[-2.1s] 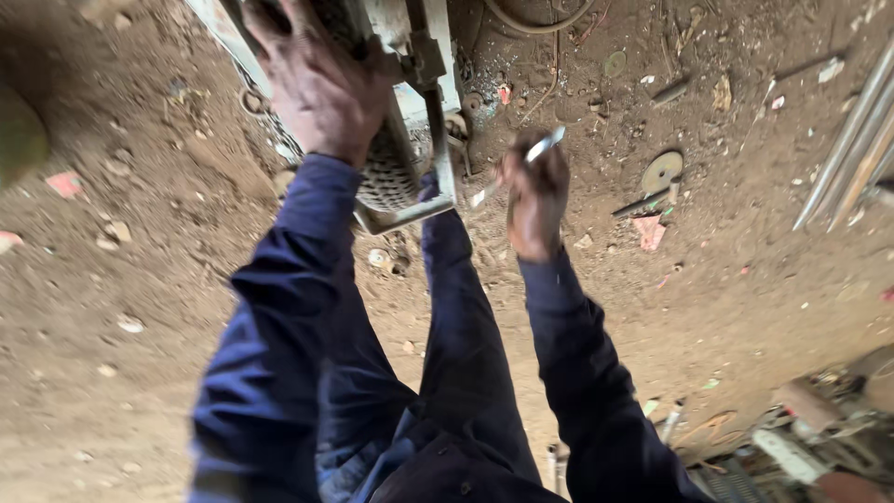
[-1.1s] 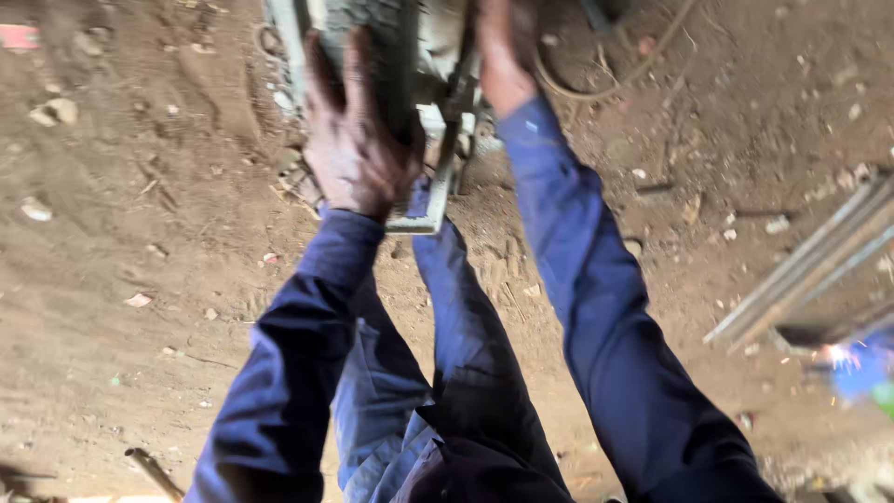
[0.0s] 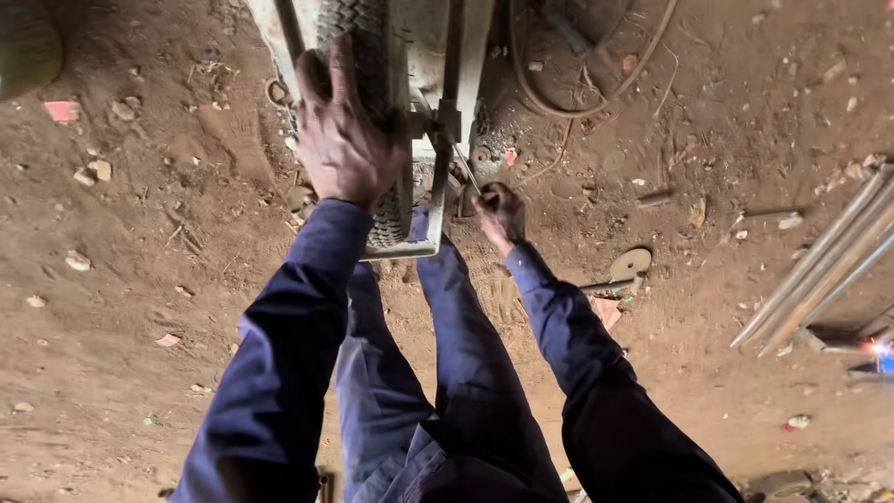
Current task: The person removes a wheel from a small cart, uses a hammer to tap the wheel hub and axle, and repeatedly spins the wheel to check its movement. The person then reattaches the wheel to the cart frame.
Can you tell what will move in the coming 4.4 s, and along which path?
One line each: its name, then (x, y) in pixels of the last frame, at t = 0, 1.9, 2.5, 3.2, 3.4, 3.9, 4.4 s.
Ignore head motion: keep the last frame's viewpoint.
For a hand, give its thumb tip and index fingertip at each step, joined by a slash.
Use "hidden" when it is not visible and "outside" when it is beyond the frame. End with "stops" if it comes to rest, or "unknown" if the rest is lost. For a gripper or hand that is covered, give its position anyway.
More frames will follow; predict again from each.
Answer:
silver open-ended wrench: (465, 168) (458, 82) (449, 187) (509, 124) (509, 115) (453, 81) (454, 128)
left hand: (410, 122)/(328, 54) (411, 112)/(352, 42) (408, 114)/(343, 51) (409, 107)/(345, 35) (409, 109)/(345, 37) (392, 131)/(336, 79) (405, 130)/(347, 70)
right hand: (472, 195)/(479, 194) (466, 32)/(463, 28) (446, 224)/(450, 226) (535, 118)/(542, 105) (542, 99)/(537, 98) (446, 27)/(467, 62) (459, 124)/(446, 110)

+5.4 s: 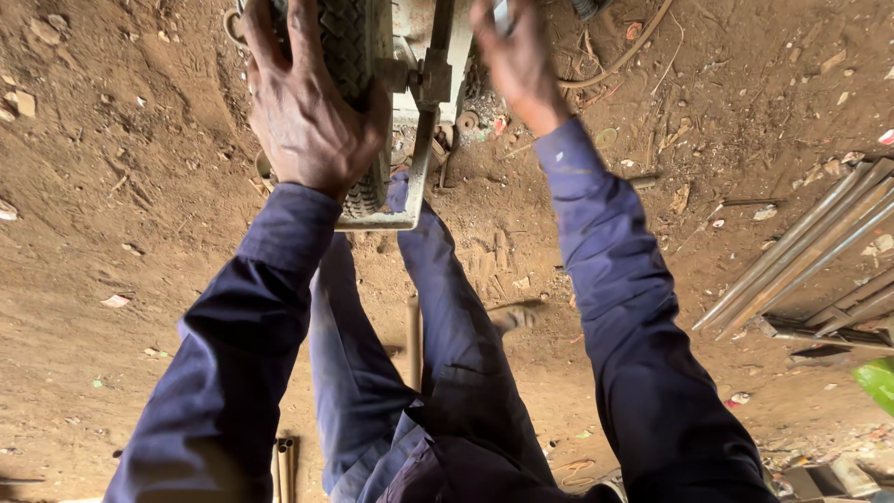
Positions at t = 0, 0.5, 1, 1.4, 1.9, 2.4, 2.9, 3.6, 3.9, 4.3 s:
silver open-ended wrench: (499, 18) (467, 77) (440, 128) (421, 164) (442, 148) hidden hidden hidden hidden hidden
cart wheel with treaded tire: (341, 67) (335, 70) (319, 74) (328, 83) (339, 96) (344, 99) (342, 105) (345, 102) (345, 105) (365, 112)
left hand: (358, 94)/outside (365, 91)/outside (371, 81)/outside (372, 78)/outside (371, 71)/outside (370, 69)/(290, 1) (378, 84)/(295, 1) (369, 80)/outside (372, 77)/outside (358, 81)/(280, 9)

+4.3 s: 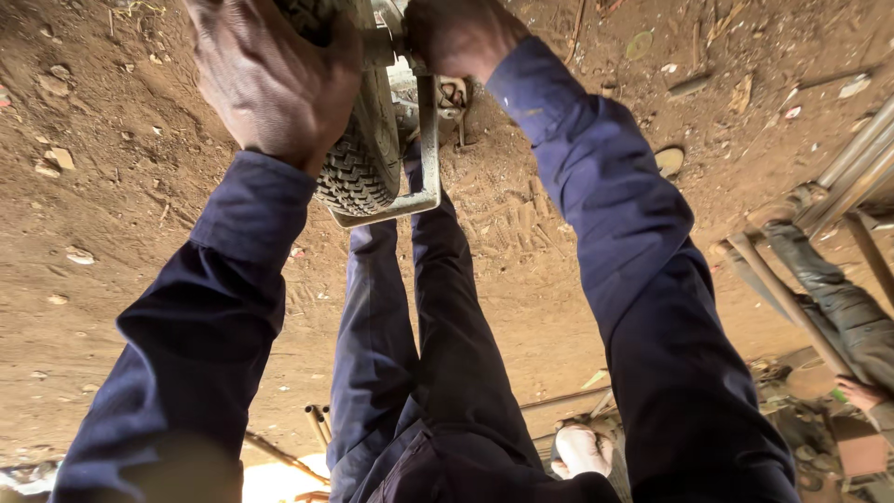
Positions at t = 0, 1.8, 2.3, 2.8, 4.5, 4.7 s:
silver open-ended wrench: hidden (509, 91) (415, 12) hidden (449, 11) (453, 27)
cart wheel with treaded tire: (342, 70) hidden (334, 57) (320, 70) (331, 69) (334, 58)
right hand: (423, 38)/(434, 54) (499, 97)/(500, 98) outside unknown

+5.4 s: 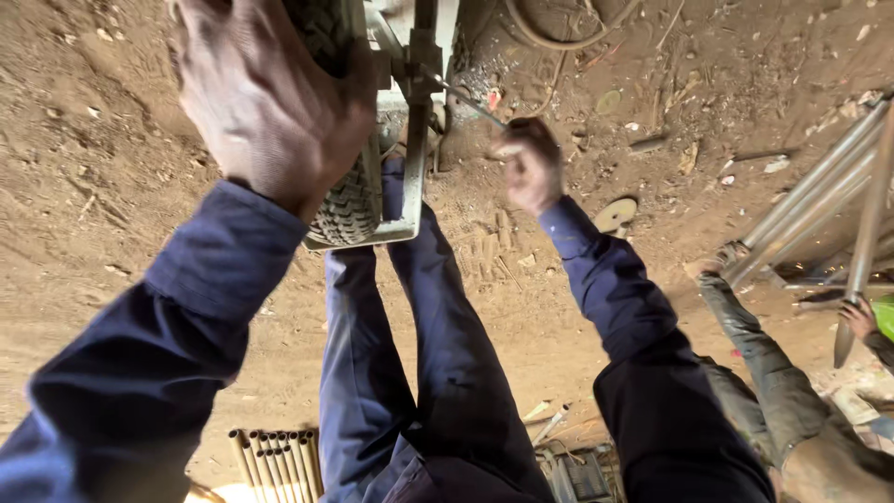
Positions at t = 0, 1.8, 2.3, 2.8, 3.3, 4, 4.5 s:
silver open-ended wrench: (479, 109) (427, 137) (466, 146) (475, 25) (454, 19) (423, 40) (439, 142)
cart wheel with treaded tire: (332, 81) (315, 83) (294, 100) (331, 88) (303, 104) (310, 86) (313, 101)
left hand: (363, 38)/outside (347, 47)/outside (331, 41)/outside (366, 72)/outside (347, 99)/(254, 13) (338, 94)/(280, 36) (344, 102)/(282, 38)
right hand: (508, 141)/(499, 146) (475, 117)/(440, 128) (500, 174)/(502, 167) (498, 23)/outside outside (429, 5)/(436, 30) (421, 126)/(429, 129)

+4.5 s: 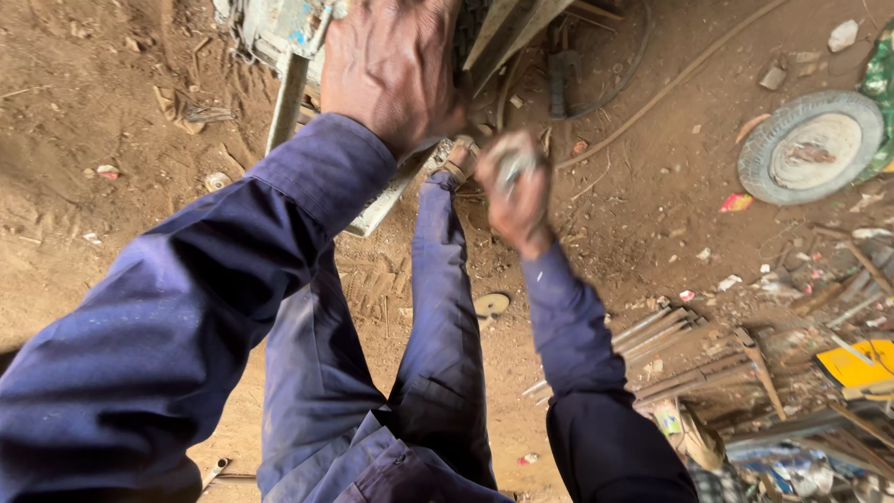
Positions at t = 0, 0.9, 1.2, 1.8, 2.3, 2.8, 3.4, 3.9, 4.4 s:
silver open-ended wrench: (506, 168) hidden hidden hidden hidden (485, 158) (531, 198) (537, 213) (505, 217)
cart wheel with treaded tire: (426, 70) (466, 52) (465, 42) (453, 45) (459, 53) (406, 23) (467, 28) (507, 81) (542, 56)
left hand: (451, 88)/outside (488, 131)/outside (487, 127)/outside (480, 133)/outside (483, 129)/outside (452, 100)/outside (441, 161)/(382, 34) (538, 186)/(487, 72) (534, 182)/(492, 65)
right hand: (501, 146)/(500, 151) (481, 141)/(483, 136) (480, 139)/(487, 130) (471, 134)/(485, 111) (466, 140)/(476, 139) (476, 157)/(482, 154) (510, 196)/(506, 174) (495, 217)/(501, 197) (465, 222)/(484, 189)

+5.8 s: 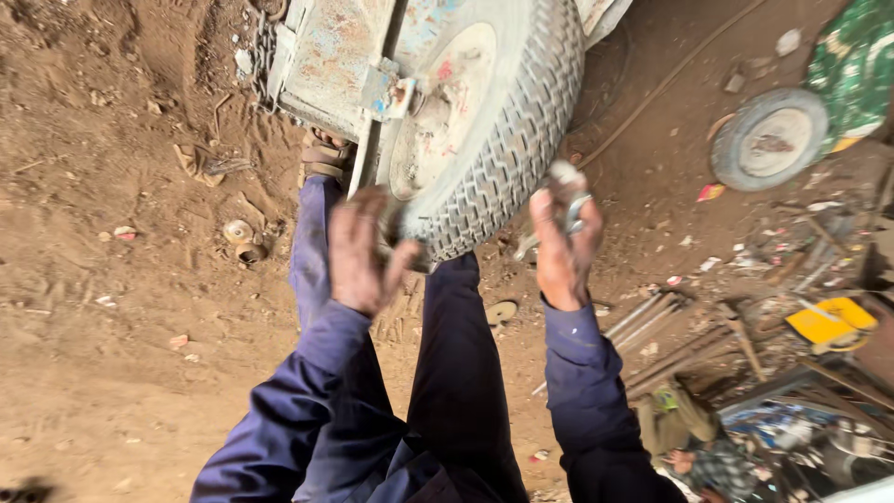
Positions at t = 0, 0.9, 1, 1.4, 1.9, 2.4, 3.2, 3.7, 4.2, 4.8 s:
silver open-ended wrench: (550, 224) (562, 144) (552, 138) (506, 160) (514, 231) (578, 232) hidden hidden hidden hidden
cart wheel with treaded tire: (478, 115) (480, 135) (479, 131) (490, 116) (500, 135) (506, 138) (522, 174) (460, 153) (460, 161) (441, 153)
left hand: (419, 235)/(375, 183) (444, 193)/(413, 137) (459, 192)/(430, 134) (471, 191)/(423, 112) (482, 183)/(433, 112) (511, 198)/(449, 119) (540, 196)/(507, 129) (482, 271)/(466, 266) (508, 268)/(485, 260) (522, 273)/(511, 263)
right hand: (540, 200)/(553, 174) (527, 125)/(565, 105) (519, 120)/(553, 104) (509, 128)/(518, 116) (509, 221)/(513, 225) (596, 228)/(591, 223) (468, 253)/(465, 240) (448, 267)/(451, 246) (443, 259)/(446, 249) (442, 259)/(443, 246)

